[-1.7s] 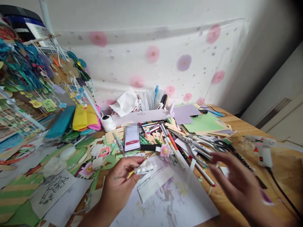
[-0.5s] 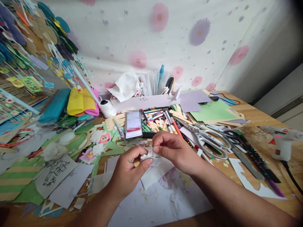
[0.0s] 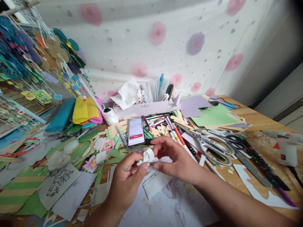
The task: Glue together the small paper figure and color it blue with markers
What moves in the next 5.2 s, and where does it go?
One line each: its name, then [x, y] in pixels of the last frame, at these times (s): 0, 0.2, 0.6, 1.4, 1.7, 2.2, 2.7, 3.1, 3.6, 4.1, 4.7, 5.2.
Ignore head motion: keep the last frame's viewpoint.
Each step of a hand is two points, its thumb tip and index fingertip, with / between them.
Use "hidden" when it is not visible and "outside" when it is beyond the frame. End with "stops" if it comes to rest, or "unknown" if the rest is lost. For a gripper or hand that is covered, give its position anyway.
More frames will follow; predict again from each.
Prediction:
small white paper figure: [148, 158] [150, 158] [150, 155] [146, 157] [146, 159] [144, 167] [141, 166] [142, 158] [153, 157] [151, 153] [151, 155] [151, 161]
left hand: [148, 162]/[146, 168] [151, 164]/[147, 169] [152, 163]/[149, 164] [148, 158]/[147, 161] [146, 156]/[145, 159] [142, 157]/[137, 149] [142, 160]/[137, 148] [141, 153]/[136, 141] [153, 155]/[149, 150] [151, 154]/[151, 155] [145, 159]/[145, 151] [141, 160]/[148, 162]
right hand: [153, 166]/[153, 144] [151, 165]/[154, 148] [151, 163]/[154, 148] [150, 162]/[155, 147] [149, 160]/[155, 148] [149, 169]/[152, 153] [154, 169]/[151, 156] [155, 162]/[154, 154] [156, 159]/[163, 159] [156, 152]/[158, 155] [157, 157]/[154, 154] [158, 161]/[154, 158]

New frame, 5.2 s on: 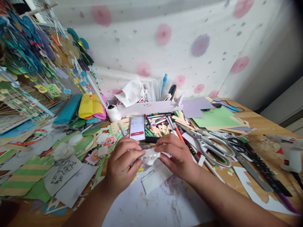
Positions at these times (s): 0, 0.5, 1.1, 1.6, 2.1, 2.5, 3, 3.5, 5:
small white paper figure: [151, 156] [155, 152] [156, 157] [167, 134] [166, 143] [152, 149] [150, 149] [149, 148] [213, 175]
wide white paper strip: [157, 178] [157, 178] [157, 178] [157, 178] [157, 178] [157, 178] [157, 178] [157, 178] [153, 157]
left hand: [140, 155]/[147, 156] [146, 157]/[148, 156] [152, 157]/[150, 159] [137, 143]/[133, 138] [146, 151]/[144, 142] [148, 152]/[147, 141] [148, 155]/[145, 145] [145, 148]/[143, 151] [140, 164]/[137, 168]
right hand: [157, 156]/[153, 153] [154, 153]/[158, 152] [161, 155]/[157, 149] [177, 129]/[167, 129] [175, 129]/[164, 131] [167, 140]/[152, 139] [159, 142]/[159, 138] [156, 148]/[159, 137] [218, 179]/[218, 166]

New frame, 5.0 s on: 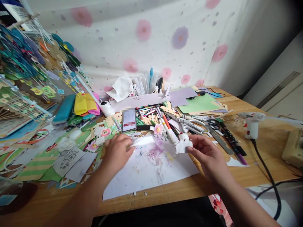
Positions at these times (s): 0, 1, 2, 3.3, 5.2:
small white paper figure: [183, 144] [168, 149] [152, 149] stops
wide white paper strip: [143, 141] [103, 138] stops
white marker with yellow band: [167, 130] [167, 130] [167, 130] [173, 121] [167, 147]
left hand: [131, 146]/[129, 149] [121, 155]/[124, 148] [147, 156]/[149, 150] [139, 140]/[141, 134] [154, 153]/[149, 155]
right hand: [186, 147]/[189, 138] [172, 148]/[174, 140] [170, 130]/[166, 130] [169, 120]/[164, 123] [155, 150]/[150, 145]

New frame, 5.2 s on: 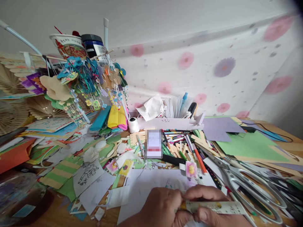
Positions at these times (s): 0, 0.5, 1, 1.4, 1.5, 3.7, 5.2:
white marker with yellow band: [208, 207] [223, 169] [199, 155] [194, 154] stops
crumpled white tissue: [151, 108] [151, 108] [151, 108] [151, 108] [153, 106] [174, 109] [174, 109]
left hand: [195, 217]/[181, 209] [146, 171]/[150, 165] [120, 139]/[118, 136] [145, 124]/[146, 115] [149, 120]/[149, 110] [145, 113]/[143, 111] unknown
right hand: [198, 214]/[187, 198] [213, 169]/[206, 161] [199, 176]/[196, 159] [201, 174]/[196, 159] [201, 173]/[196, 159] unknown

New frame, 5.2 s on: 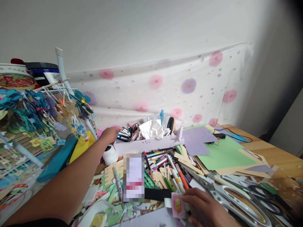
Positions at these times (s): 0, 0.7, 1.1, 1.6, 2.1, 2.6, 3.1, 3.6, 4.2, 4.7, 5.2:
white marker with blue band: hidden [146, 157] outside outside outside outside outside outside outside outside outside
right hand: [190, 217]/[178, 200] outside/[182, 210] outside outside outside outside outside outside outside outside outside

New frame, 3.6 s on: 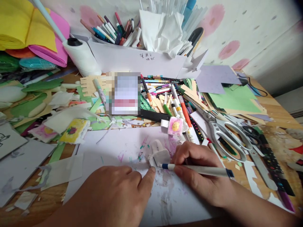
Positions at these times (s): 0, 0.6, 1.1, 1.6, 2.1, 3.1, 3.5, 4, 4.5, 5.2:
white marker with blue band: [196, 170] [192, 166] [201, 165] [196, 170] [206, 161] [202, 160] [205, 161] [205, 161] [203, 165] [206, 164]
right hand: [174, 165]/[181, 172] [174, 164]/[182, 170] [179, 163]/[187, 172] [181, 164]/[189, 174] [183, 157]/[190, 165] [182, 154]/[186, 162] [184, 154]/[189, 164] [185, 156]/[191, 166] [182, 160]/[188, 170] [183, 161]/[191, 172]

